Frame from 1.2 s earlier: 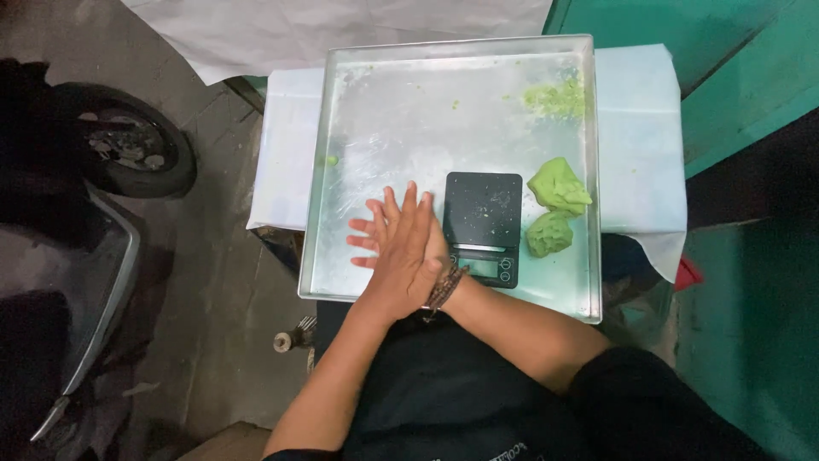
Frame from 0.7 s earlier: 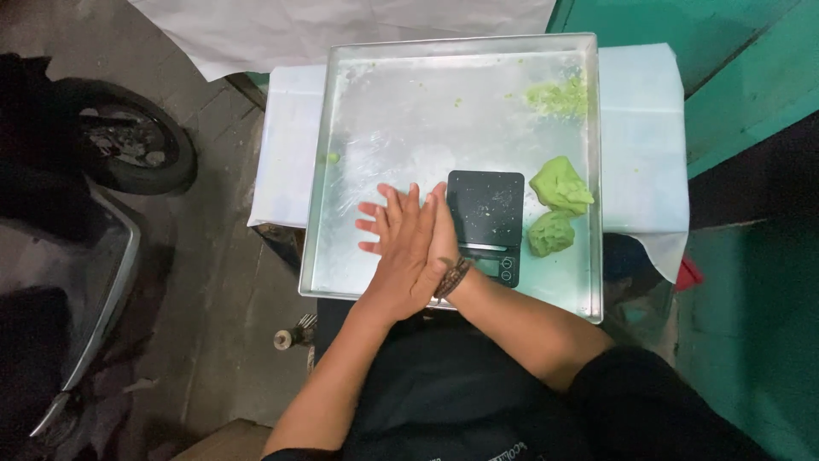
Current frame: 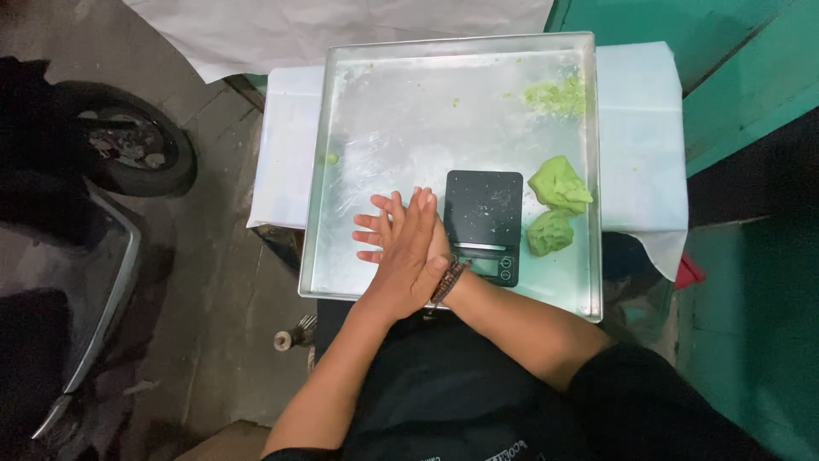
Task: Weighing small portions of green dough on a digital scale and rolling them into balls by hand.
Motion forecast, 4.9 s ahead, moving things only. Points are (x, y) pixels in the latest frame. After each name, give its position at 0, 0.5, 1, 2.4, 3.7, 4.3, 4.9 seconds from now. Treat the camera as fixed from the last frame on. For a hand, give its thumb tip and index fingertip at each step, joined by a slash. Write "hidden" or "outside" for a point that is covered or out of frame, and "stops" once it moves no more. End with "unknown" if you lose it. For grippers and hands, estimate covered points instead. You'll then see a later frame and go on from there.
left hand: (449, 258)/(432, 196) (446, 255)/(426, 194) (448, 258)/(426, 193) (441, 257)/(420, 188) (444, 260)/(423, 191) (462, 275)/(439, 195) (440, 260)/(416, 185)

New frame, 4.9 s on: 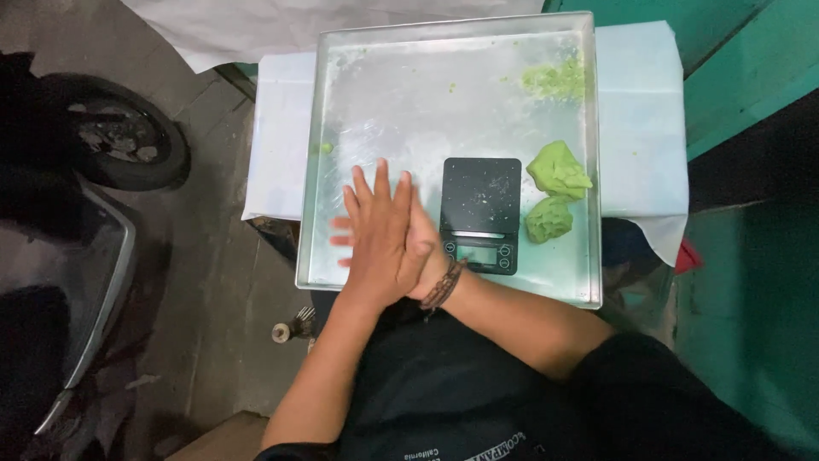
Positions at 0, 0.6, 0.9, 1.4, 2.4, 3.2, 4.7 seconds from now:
left hand: (436, 251)/(410, 175) (445, 257)/(422, 177) (438, 251)/(413, 175) (452, 264)/(431, 183) (439, 255)/(417, 179) (451, 275)/(430, 186) (453, 265)/(430, 189)
right hand: (424, 171)/(357, 181) (439, 200)/(383, 178) (452, 204)/(403, 167) (434, 173)/(370, 180) (432, 170)/(367, 176) (431, 172)/(366, 173) (434, 180)/(371, 180)

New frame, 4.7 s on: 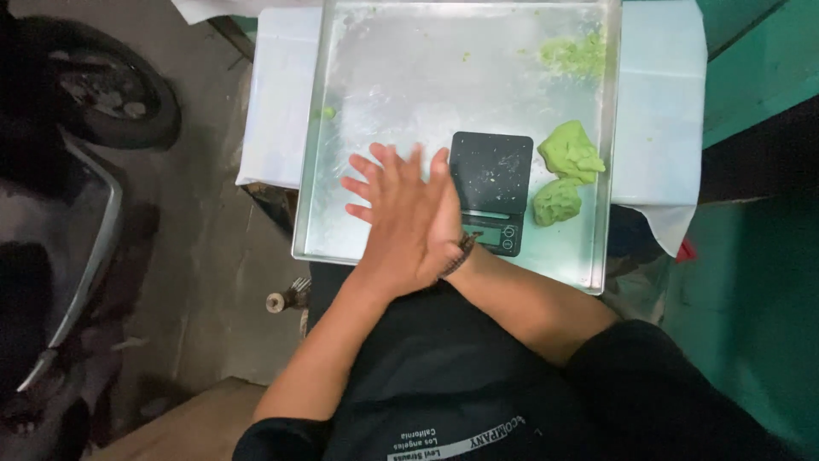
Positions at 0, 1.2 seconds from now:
right hand: (443, 151)/(376, 148) (425, 188)/(384, 172)

